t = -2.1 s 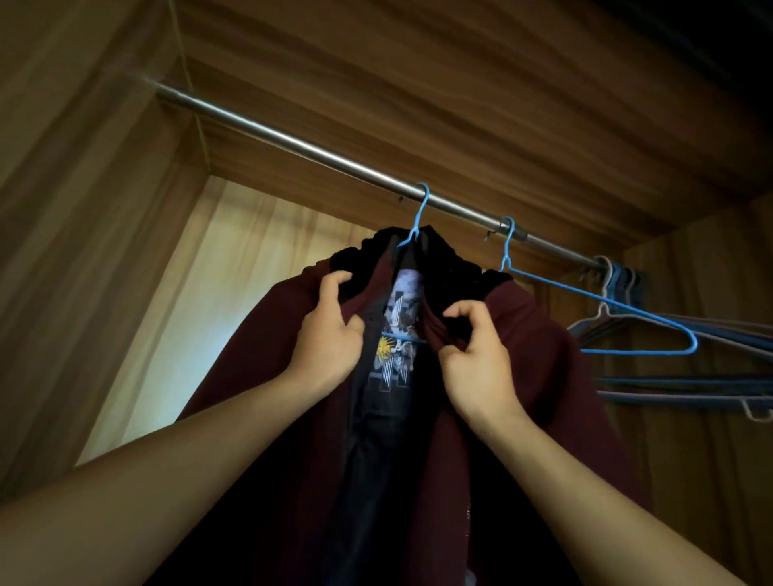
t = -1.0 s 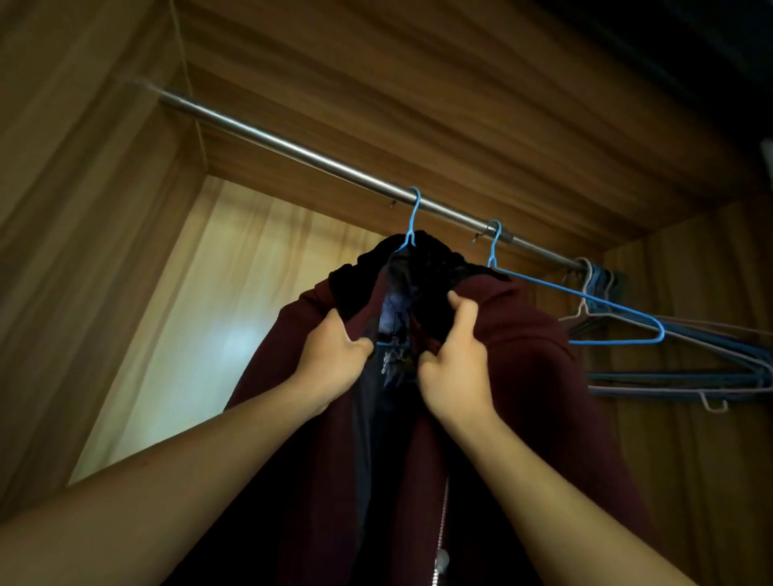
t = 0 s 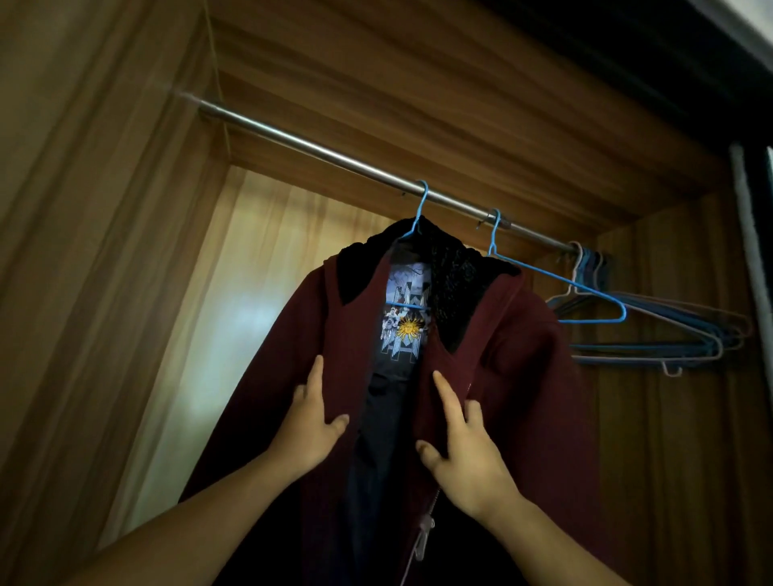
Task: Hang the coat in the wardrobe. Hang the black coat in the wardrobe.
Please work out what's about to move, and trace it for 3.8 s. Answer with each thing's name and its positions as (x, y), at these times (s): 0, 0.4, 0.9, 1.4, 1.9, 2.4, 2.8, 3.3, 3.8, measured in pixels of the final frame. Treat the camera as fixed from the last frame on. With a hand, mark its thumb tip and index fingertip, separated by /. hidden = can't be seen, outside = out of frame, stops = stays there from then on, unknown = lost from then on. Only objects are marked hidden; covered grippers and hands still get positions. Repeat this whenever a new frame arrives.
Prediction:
maroon coat with black collar: (399, 417) (417, 470) (513, 549) (513, 549) hidden hidden hidden hidden hidden
left hand: (346, 416)/(316, 352) (319, 501)/(302, 444) outside unknown
right hand: (417, 442)/(439, 368) (386, 551)/(378, 517) outside unknown

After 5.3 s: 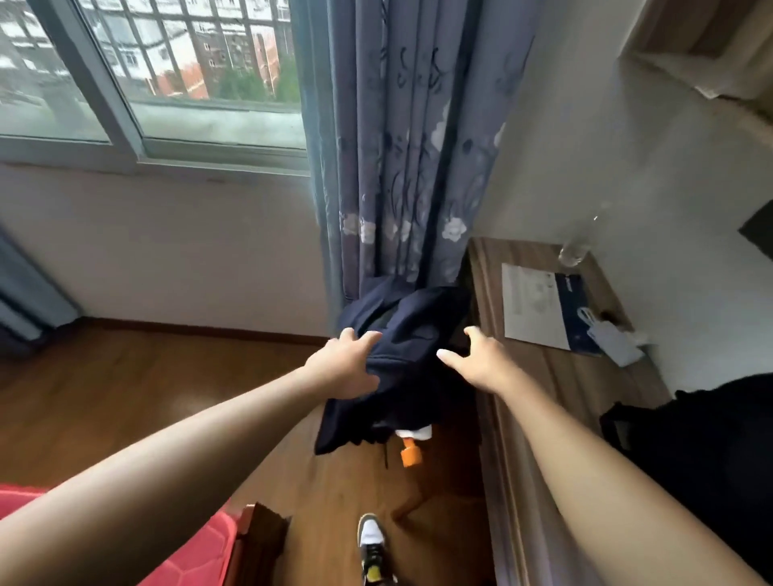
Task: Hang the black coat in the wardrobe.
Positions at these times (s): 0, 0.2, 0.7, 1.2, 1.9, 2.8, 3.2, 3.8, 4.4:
dark navy coat with gold buttons: (396, 362) (399, 357) (396, 373) (312, 341) outside hidden hidden hidden hidden
left hand: (376, 381)/(378, 335) (390, 367)/(391, 306) (370, 322)/(371, 314) (209, 247)/(222, 230) outside unknown
right hand: (439, 354)/(468, 331) (434, 369)/(453, 318) (410, 322)/(420, 313) (263, 245)/(266, 227) outside unknown

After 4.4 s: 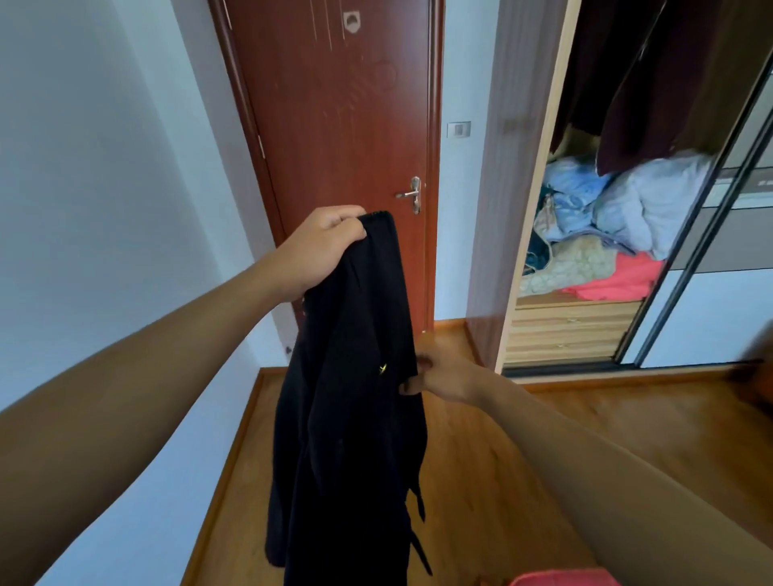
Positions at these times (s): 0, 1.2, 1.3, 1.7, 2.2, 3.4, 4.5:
dark navy coat with gold buttons: (350, 417) (574, 228) (597, 222) (652, 210) (671, 174) (656, 160) (652, 158)
left hand: (359, 234)/(347, 248) (559, 144)/(555, 177) (581, 145)/(578, 174) (629, 177)/(640, 184) (683, 143)/(690, 142) (670, 80)/(674, 77) (591, 88)/(611, 73)
right hand: (399, 391)/(383, 370) (642, 145)/(642, 143) (664, 132)/(664, 131) (705, 119)/(697, 114) (720, 96)/(719, 91) (667, 143)/(668, 128) (714, 89)/(690, 90)

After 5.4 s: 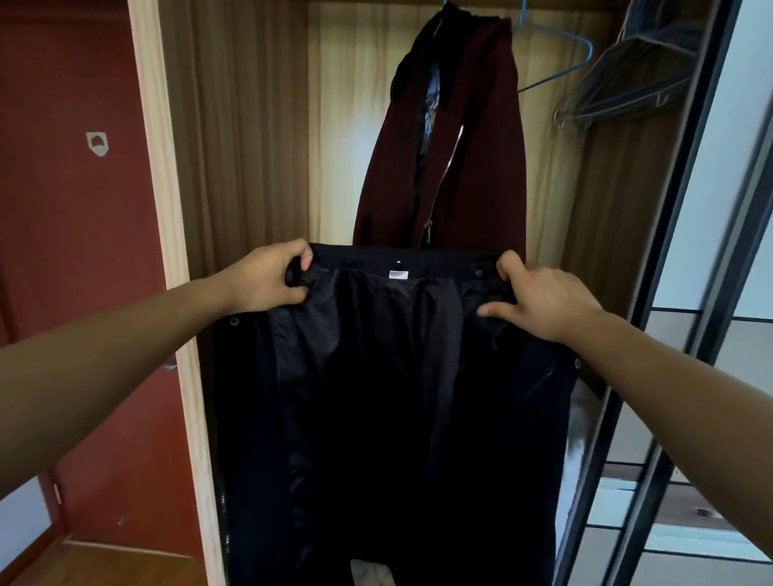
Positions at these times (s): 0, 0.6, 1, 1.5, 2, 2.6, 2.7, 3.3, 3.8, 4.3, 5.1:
dark navy coat with gold buttons: (393, 417) (415, 399) (425, 359) (383, 287) (377, 350) (373, 401) (372, 391) (361, 361) stops
blue wire hanger: (546, 51) (546, 51) (546, 51) (546, 51) (546, 51) (546, 51) (546, 51) (546, 51) (546, 51) (543, 50) (590, 48)
left hand: (304, 294)/(305, 272) (314, 287)/(324, 268) (356, 262)/(331, 242) (368, 213)/(346, 202) (338, 322)/(327, 314) (344, 375)/(341, 371) (350, 365)/(347, 362) (377, 211)/(377, 207) (431, 81)/(429, 87) (465, 28)/(461, 38) (480, 27)/(485, 31)
right hand: (478, 310)/(509, 282) (516, 302)/(541, 282) (473, 258)/(500, 251) (413, 206)/(428, 203) (413, 316)/(422, 309) (403, 369)/(408, 363) (392, 359)/(397, 355) (398, 194)/(407, 196) (502, 19)/(531, 22) (567, 41)/(578, 53) outside

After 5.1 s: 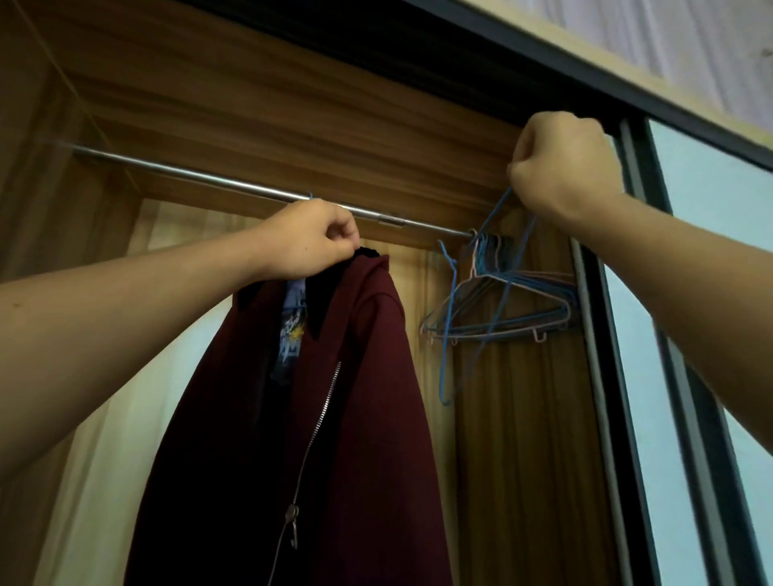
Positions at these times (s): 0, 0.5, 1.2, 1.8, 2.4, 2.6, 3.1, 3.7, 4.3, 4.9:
blue wire hanger: (483, 284) (555, 574) outside outside outside outside outside outside outside outside
left hand: (352, 246)/(359, 251) (378, 403)/(382, 407) outside outside outside outside outside outside outside outside
right hand: (525, 169)/(518, 163) (431, 317)/(431, 326) (247, 538)/(232, 562) outside outside outside outside outside outside outside

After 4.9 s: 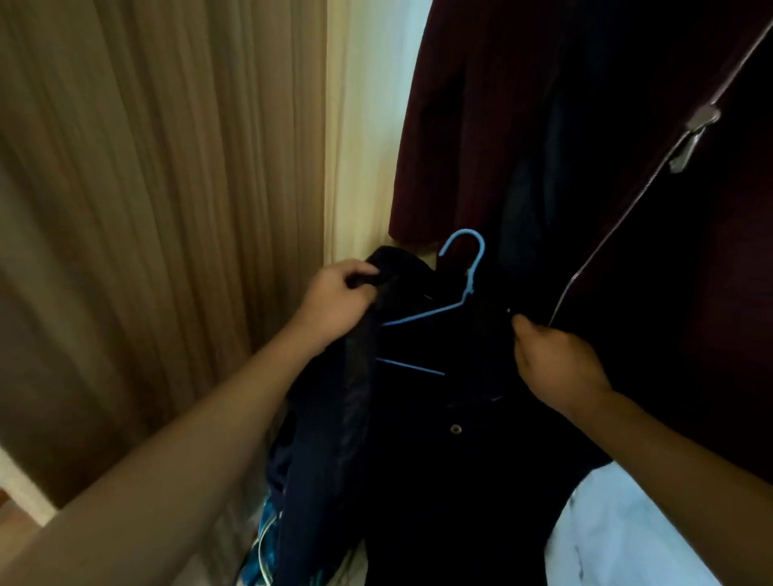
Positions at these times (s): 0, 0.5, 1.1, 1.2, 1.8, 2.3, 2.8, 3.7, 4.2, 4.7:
dark navy coat with gold buttons: (429, 447) (480, 306) hidden hidden outside outside outside outside outside hidden
blue wire hanger: (437, 332) (460, 179) outside outside outside outside outside outside stops
left hand: (369, 290)/(382, 274) (399, 187)/(397, 138) outside outside outside outside outside outside outside outside
right hand: (520, 339)/(523, 336) (542, 175)/(553, 195) outside outside unknown

